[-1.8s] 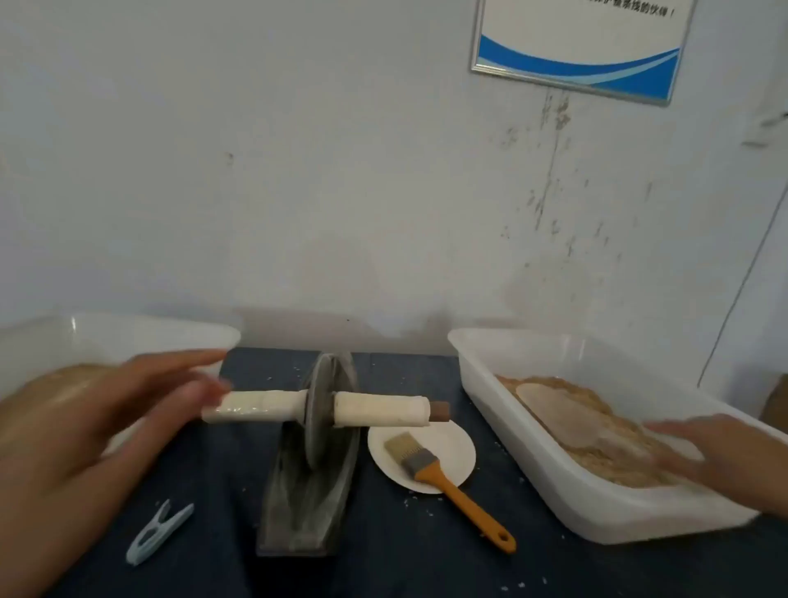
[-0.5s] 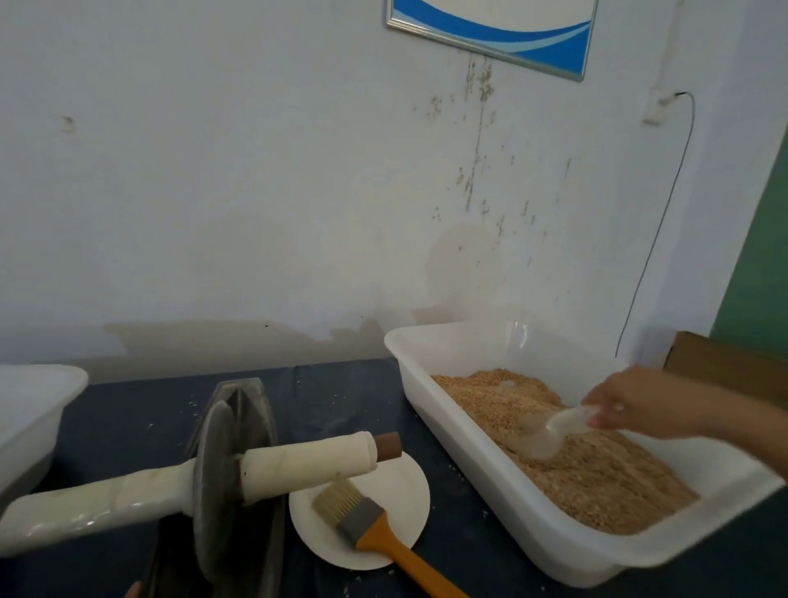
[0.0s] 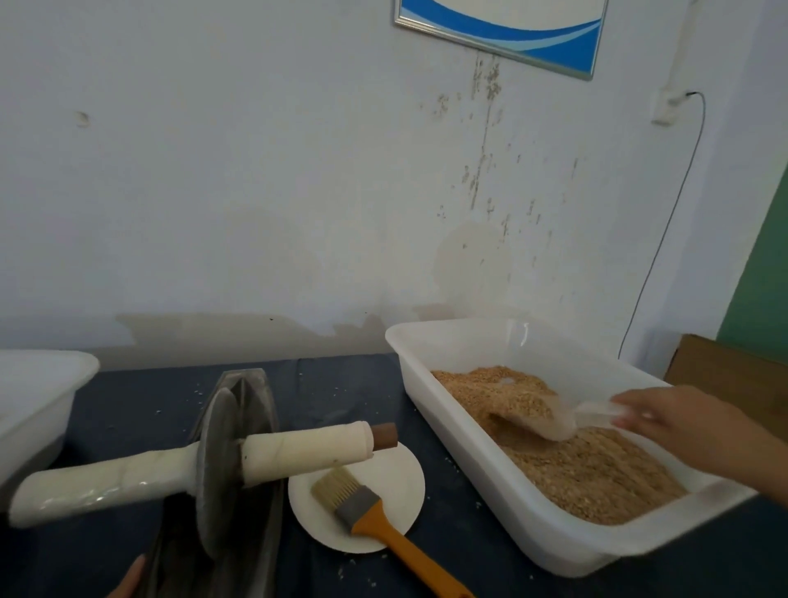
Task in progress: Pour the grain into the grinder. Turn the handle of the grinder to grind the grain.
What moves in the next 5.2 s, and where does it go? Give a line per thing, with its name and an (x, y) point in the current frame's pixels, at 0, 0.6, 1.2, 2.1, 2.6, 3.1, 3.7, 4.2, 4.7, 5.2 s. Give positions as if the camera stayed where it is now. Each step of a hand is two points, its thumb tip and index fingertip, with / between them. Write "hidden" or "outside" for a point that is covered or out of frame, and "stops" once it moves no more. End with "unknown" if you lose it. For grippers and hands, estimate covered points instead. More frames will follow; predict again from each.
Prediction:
metal grinding wheel with white handles: (219, 470) hidden hidden (245, 420) (244, 432) (239, 434) (217, 465) (216, 483) (223, 515) (228, 447)

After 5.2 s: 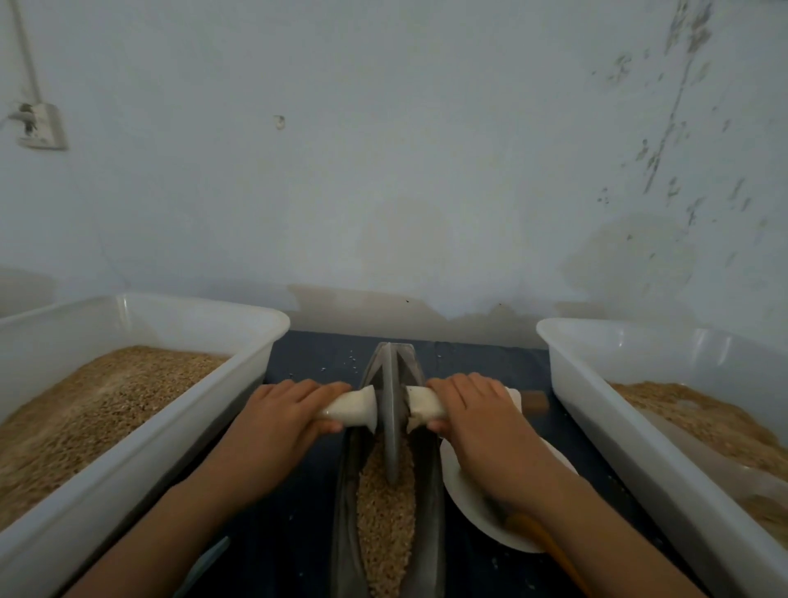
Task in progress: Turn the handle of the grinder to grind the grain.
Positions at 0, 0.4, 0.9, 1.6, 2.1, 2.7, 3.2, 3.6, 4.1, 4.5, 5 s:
metal grinding wheel with white handles: (392, 411) (390, 468) (400, 427) (405, 414) (393, 445) (379, 473) (408, 424) (398, 451) (401, 456) (391, 416) (384, 469)
left hand: (343, 413)/(357, 369) (323, 477)/(360, 426) (344, 436)/(368, 386) (338, 435)/(356, 386) (339, 451)/(362, 400) (316, 482)/(350, 434) (342, 445)/(364, 394) (345, 453)/(367, 408) (344, 453)/(370, 409) (340, 420)/(354, 378) (322, 477)/(358, 435)
right hand: (424, 410)/(417, 375) (425, 477)/(441, 466) (427, 433)/(425, 414) (436, 418)/(428, 401) (434, 444)/(433, 436) (422, 471)/(431, 454) (438, 431)/(435, 418) (439, 457)/(443, 455) (440, 470)/(455, 469) (433, 415)/(426, 394) (433, 472)/(451, 467)

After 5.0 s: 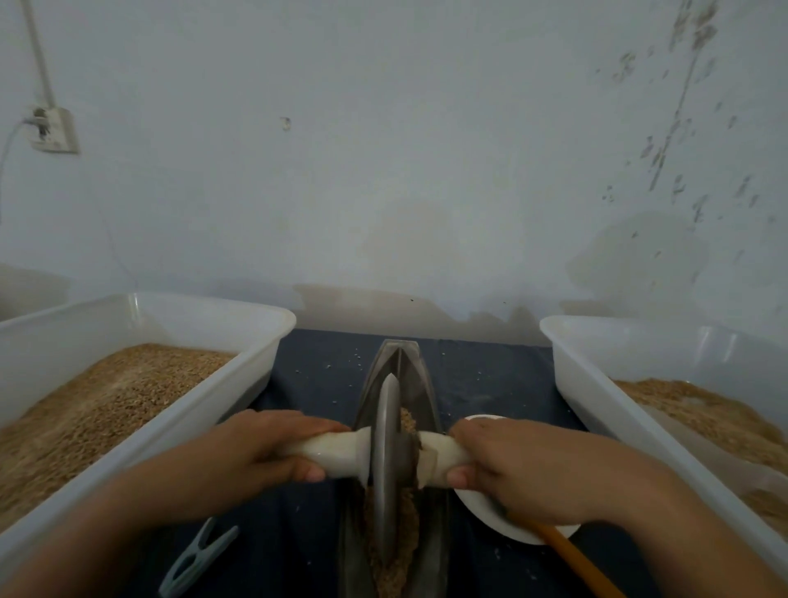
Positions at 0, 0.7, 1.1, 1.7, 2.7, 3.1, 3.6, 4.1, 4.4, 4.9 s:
metal grinding wheel with white handles: (388, 461) (392, 458) (400, 412) (389, 434) (399, 413) (387, 455) (404, 437) (396, 411) (392, 450) (402, 411)
left hand: (328, 468)/(363, 428) (335, 460)/(365, 408) (346, 425)/(357, 377) (339, 442)/(360, 388) (345, 421)/(356, 377) (325, 467)/(358, 429) (346, 436)/(367, 388) (343, 419)/(353, 375) (336, 456)/(366, 414) (344, 421)/(356, 377)
right hand: (435, 463)/(453, 459) (441, 465)/(446, 454) (436, 414)/(431, 390) (435, 430)/(431, 416) (436, 416)/(426, 385) (435, 461)/(447, 458) (441, 449)/(450, 445) (435, 415)/(427, 387) (438, 466)/(456, 466) (438, 417)/(429, 390)

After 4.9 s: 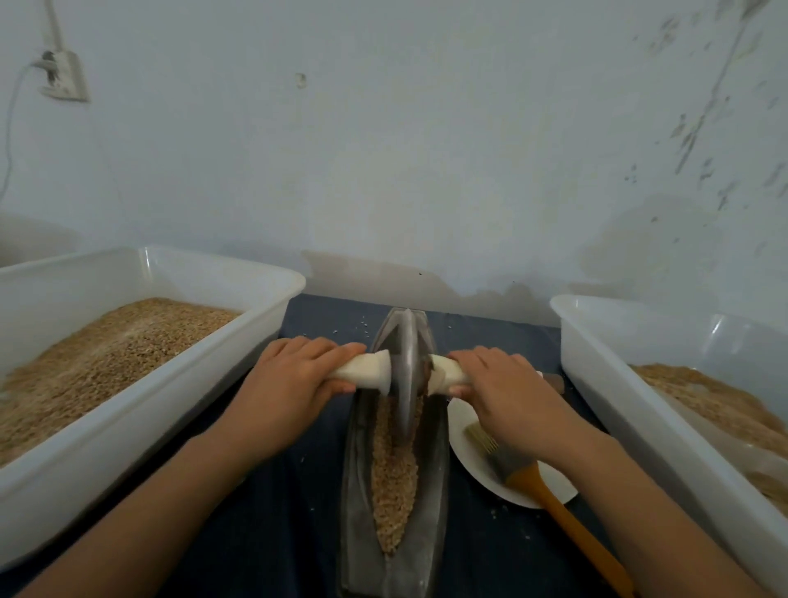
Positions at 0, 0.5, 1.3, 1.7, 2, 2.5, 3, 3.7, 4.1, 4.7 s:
metal grinding wheel with white handles: (409, 375) (393, 410) (399, 392) (403, 406) (393, 412) (403, 416) (406, 374) (404, 375) (396, 422) (405, 408)
left hand: (352, 381)/(366, 339) (339, 416)/(365, 384) (344, 393)/(361, 357) (343, 410)/(368, 373) (337, 417)/(363, 389) (345, 416)/(374, 377) (351, 382)/(362, 337) (348, 387)/(357, 343) (334, 429)/(370, 383) (346, 410)/(375, 362)
right hand: (444, 383)/(437, 357) (437, 415)/(447, 410) (438, 392)/(438, 381) (442, 418)/(450, 409) (437, 420)/(450, 415) (445, 436)/(470, 438) (442, 385)/(436, 353) (439, 384)/(432, 350) (440, 438)/(455, 431) (440, 422)/(450, 413)

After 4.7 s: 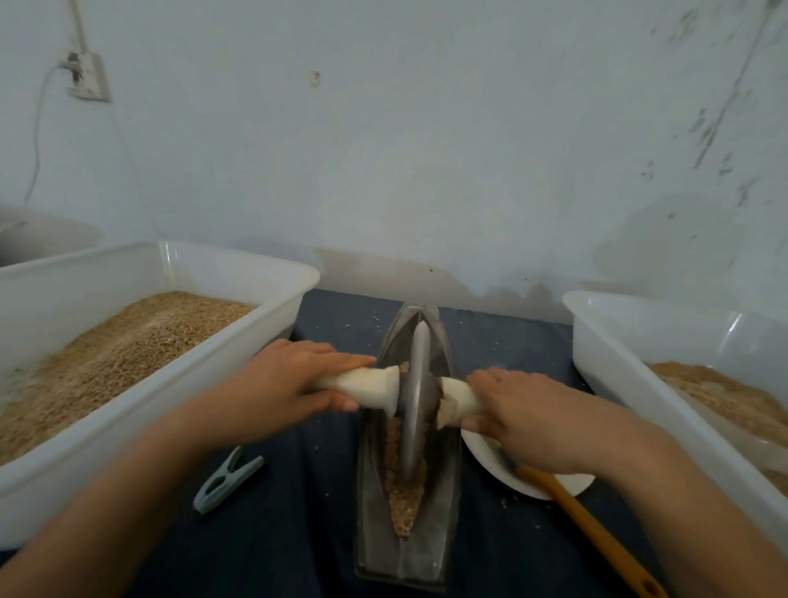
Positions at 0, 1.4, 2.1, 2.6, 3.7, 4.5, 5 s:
metal grinding wheel with white handles: (417, 397) (424, 379) (421, 378) (415, 366) (408, 403) (408, 408) (417, 387)
left hand: (360, 398)/(388, 353) (371, 373)/(390, 321) (370, 376)/(387, 324) (364, 369)/(379, 320) (351, 408)/(385, 368) (346, 414)/(374, 393) (362, 388)/(382, 352)
right hand: (452, 412)/(462, 403) (454, 391)/(451, 353) (449, 387)/(443, 350) (450, 372)/(443, 331) (449, 419)/(464, 417) (454, 425)/(471, 427) (450, 401)/(450, 384)

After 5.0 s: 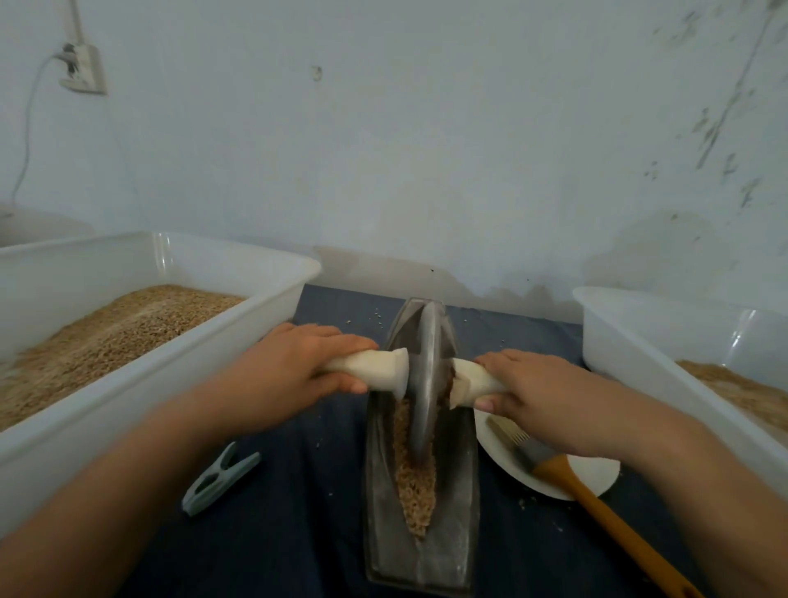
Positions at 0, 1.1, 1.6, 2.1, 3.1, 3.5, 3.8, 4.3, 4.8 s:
metal grinding wheel with white handles: (427, 379) (424, 382) (418, 399) (432, 367) (417, 399) (427, 363) (419, 403) (425, 382) (422, 360)
left hand: (369, 379)/(390, 341) (368, 387)/(389, 358) (353, 409)/(388, 381) (376, 363)/(391, 315) (353, 411)/(390, 379) (369, 366)/(385, 318) (352, 420)/(392, 387) (367, 389)/(395, 350) (366, 367)/(380, 316)
right hand: (463, 394)/(462, 376) (465, 395)/(472, 393) (473, 425)/(487, 420) (465, 381)/(456, 350) (468, 417)/(473, 407) (464, 373)/(453, 334) (474, 422)/(479, 418) (464, 397)/(452, 369) (462, 367)/(453, 314)

